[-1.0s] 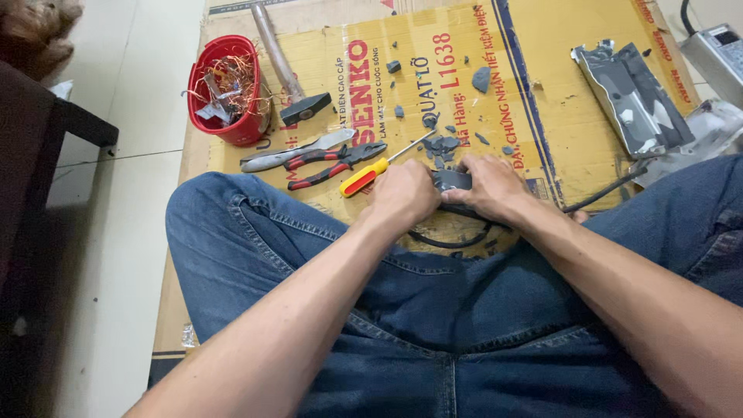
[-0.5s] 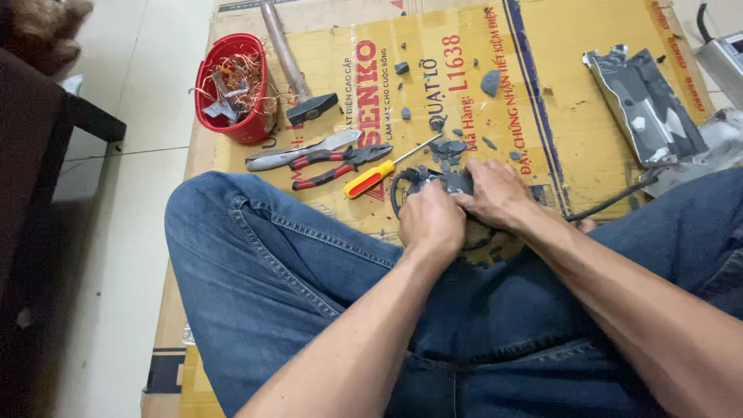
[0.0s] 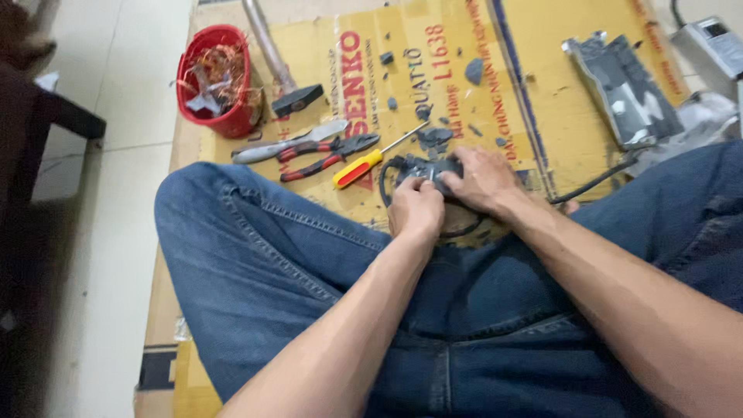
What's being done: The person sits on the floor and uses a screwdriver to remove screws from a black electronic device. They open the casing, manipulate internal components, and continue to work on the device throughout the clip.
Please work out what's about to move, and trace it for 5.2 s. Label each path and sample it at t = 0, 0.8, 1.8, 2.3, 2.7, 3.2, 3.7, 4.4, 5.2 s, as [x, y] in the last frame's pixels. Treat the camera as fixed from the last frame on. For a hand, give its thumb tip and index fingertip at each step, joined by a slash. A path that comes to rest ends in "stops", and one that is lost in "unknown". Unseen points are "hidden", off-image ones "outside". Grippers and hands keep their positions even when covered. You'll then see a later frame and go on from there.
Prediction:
left hand: [426, 185]/[428, 186] [412, 203]/[414, 197] [424, 175]/[417, 179] [422, 189]/[426, 189] [423, 190]/[427, 188] [420, 180]/[421, 179] [416, 177]/[419, 180] [426, 181]/[425, 182] [414, 169]/[406, 161]
right hand: [443, 174]/[450, 166] [449, 126]/[457, 121] [436, 204]/[447, 167] [435, 182]/[441, 160] [443, 167]/[438, 160] [446, 174]/[441, 163] [447, 175]/[443, 163] [435, 169]/[433, 156] [433, 195]/[452, 170]

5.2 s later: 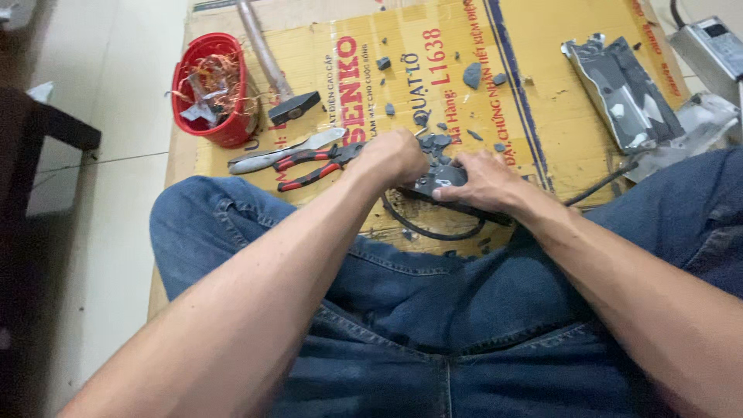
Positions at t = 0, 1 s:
left hand: [416, 173]/[409, 164] [440, 190]/[436, 190]

